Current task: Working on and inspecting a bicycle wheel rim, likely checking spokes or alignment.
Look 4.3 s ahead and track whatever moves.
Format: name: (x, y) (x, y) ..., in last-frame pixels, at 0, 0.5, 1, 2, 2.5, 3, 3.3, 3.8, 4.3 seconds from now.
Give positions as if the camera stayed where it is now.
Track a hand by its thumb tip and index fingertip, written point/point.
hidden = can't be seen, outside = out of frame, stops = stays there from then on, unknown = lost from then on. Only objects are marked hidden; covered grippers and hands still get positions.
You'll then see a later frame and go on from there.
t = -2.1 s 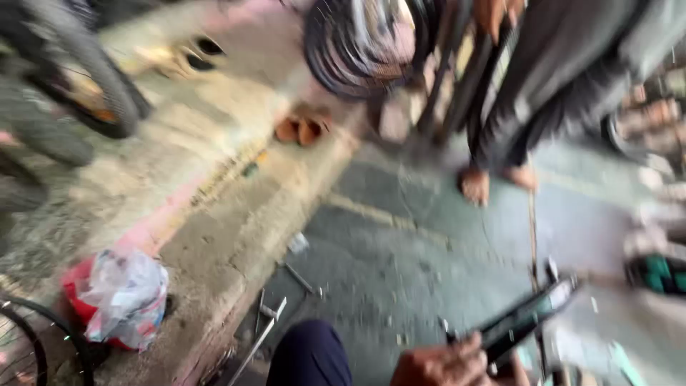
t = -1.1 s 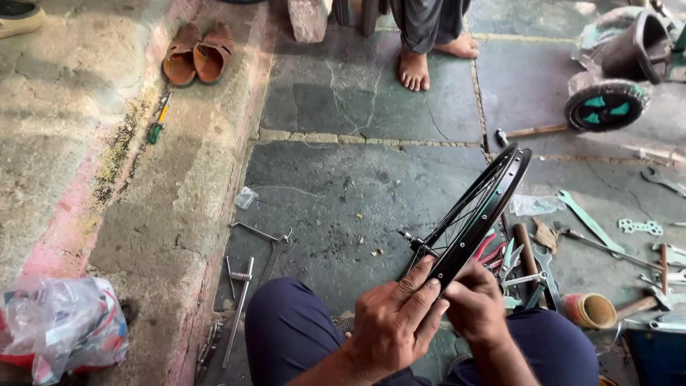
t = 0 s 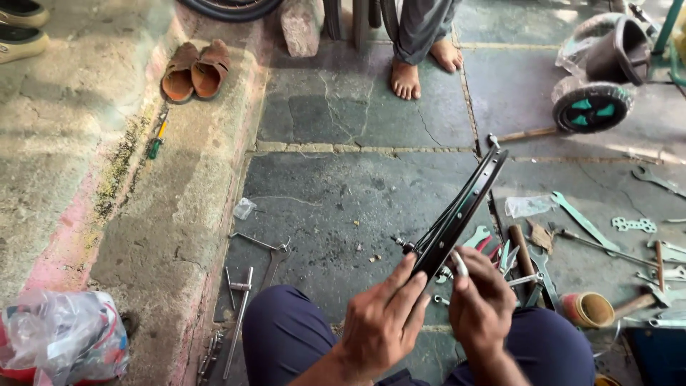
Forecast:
black spoked bicycle wheel: (450, 229) (445, 221) (439, 214) (442, 236) (447, 224) (451, 227) (447, 230) (442, 229) (438, 225)
left hand: (427, 301)/(420, 274) (426, 286)/(417, 262) (422, 287)/(411, 265) (420, 321)/(410, 294) (425, 292)/(419, 269) (428, 294)/(417, 271) (429, 296)/(418, 275) (423, 292)/(412, 272) (418, 293)/(406, 274)
right hand: (458, 276)/(456, 259) (435, 264)/(422, 256) (431, 268)/(428, 259) (435, 282)/(431, 266) (434, 281)/(435, 265) (416, 281)/(422, 252) (419, 280)/(424, 266) (426, 284)/(422, 260) (425, 276)/(425, 262)

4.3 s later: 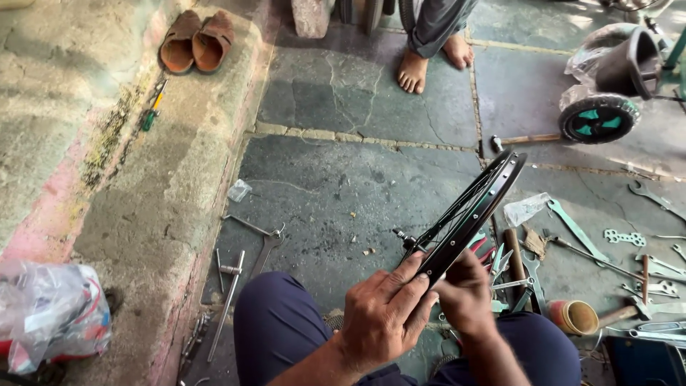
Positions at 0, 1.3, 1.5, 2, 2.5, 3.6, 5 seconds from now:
black spoked bicycle wheel: (457, 229) (462, 234) (459, 233) (460, 228) (456, 230) (471, 234) (465, 226)
left hand: (434, 298)/(423, 277) (436, 298)/(426, 267) (438, 297)/(417, 256) (438, 300)/(420, 260) (437, 299)/(420, 257) (436, 306)/(433, 279) (439, 296)/(429, 270)
right hand: (434, 278)/(435, 265) (422, 280)/(424, 261) (427, 287)/(426, 261) (433, 283)/(431, 267) (417, 277)/(422, 255) (447, 290)/(446, 274) (425, 287)/(427, 257)

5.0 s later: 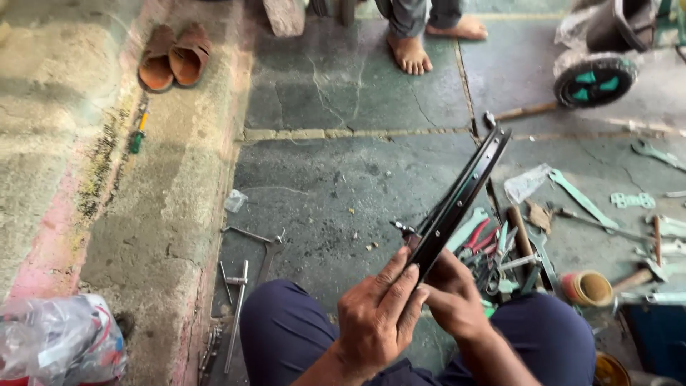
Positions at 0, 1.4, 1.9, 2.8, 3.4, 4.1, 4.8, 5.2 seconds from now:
black spoked bicycle wheel: (446, 217) (442, 220) (441, 219) (437, 217) (432, 222) (441, 222) stops
left hand: (424, 291)/(412, 267) (422, 305)/(409, 281) (424, 287)/(417, 264) (424, 292)/(399, 255) (422, 290)/(399, 255) (428, 294)/(404, 257) stops
right hand: (415, 282)/(414, 251) (432, 285)/(426, 268) (419, 267)/(417, 251) (421, 271)/(428, 264) (427, 273)/(420, 262) (413, 271)/(409, 247) (433, 274)/(436, 268) (434, 282)/(430, 263)

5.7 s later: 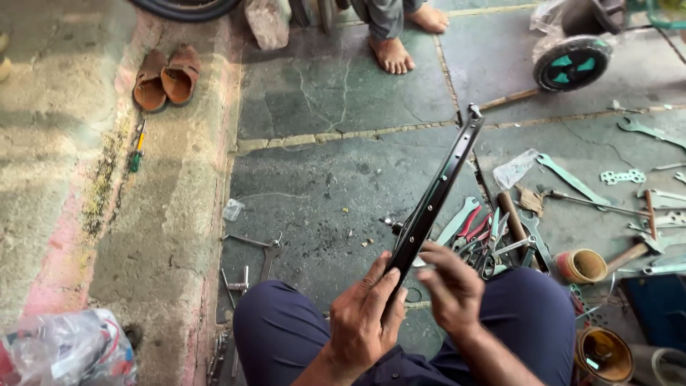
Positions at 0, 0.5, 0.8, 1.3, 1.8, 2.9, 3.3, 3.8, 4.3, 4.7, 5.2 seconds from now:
black spoked bicycle wheel: (427, 210) (436, 208) (433, 210) (434, 199) (428, 205) (427, 203) (429, 202) (430, 201) (433, 200) (430, 206) (427, 198)
small round metal spoke wrench: (419, 261) (410, 247) (412, 242) (419, 243) (412, 239) (415, 254) (418, 254) (421, 253) (424, 253) (412, 249) hidden
left hand: (404, 292)/(394, 268) (415, 274)/(405, 251) (416, 265)/(404, 242) (418, 261)/(406, 238) (403, 262)/(391, 240) (413, 268)/(400, 248) (416, 272)/(403, 254) (415, 272)/(403, 254) (419, 275)/(407, 256) (406, 270)/(398, 244) (404, 265)/(390, 242)
right hand: (429, 265)/(429, 250) (410, 249)/(403, 240) (420, 243)/(415, 231) (417, 257)/(427, 238) (403, 257)/(415, 241) (398, 257)/(403, 230) (404, 261)/(407, 230) (423, 262)/(420, 241) (430, 256)/(423, 242) (418, 258)/(418, 247) (401, 255)/(394, 250)

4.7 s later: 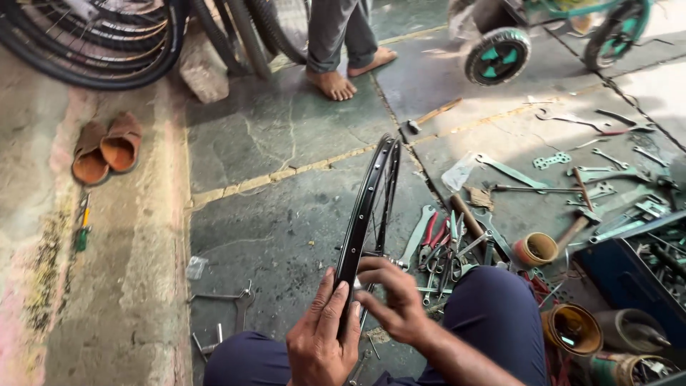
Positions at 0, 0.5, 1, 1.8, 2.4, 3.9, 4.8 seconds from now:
left hand: (356, 306)/(342, 282) (350, 302)/(333, 283) (361, 311)/(327, 283) (361, 315)/(330, 287) (360, 314)/(329, 286) (361, 321)/(342, 300) (359, 325)/(326, 294)
right hand: (365, 291)/(364, 279) (353, 290)/(346, 286) (358, 292)/(359, 271) (365, 294)/(366, 271) (381, 295)/(372, 278) (369, 304)/(365, 288) (361, 301)/(358, 276)

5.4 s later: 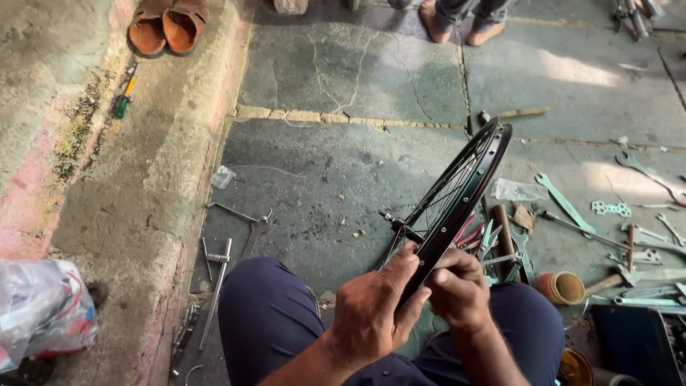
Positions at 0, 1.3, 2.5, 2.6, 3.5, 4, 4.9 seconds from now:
black spoked bicycle wheel: (442, 214) (462, 205) (431, 212) (432, 209) (414, 211) (430, 199) (441, 203)
left hand: (426, 292)/(407, 252) (417, 298)/(411, 271) (411, 283)/(405, 255) (407, 279)/(400, 253) (370, 253)/(364, 237) (403, 270)/(391, 242) (419, 291)/(400, 248)
right hand: (427, 277)/(426, 258) (429, 250)/(424, 227) (409, 256)/(400, 240) (415, 251)/(401, 237) (399, 254)/(394, 239) (402, 263)/(399, 246) (425, 258)/(418, 239)

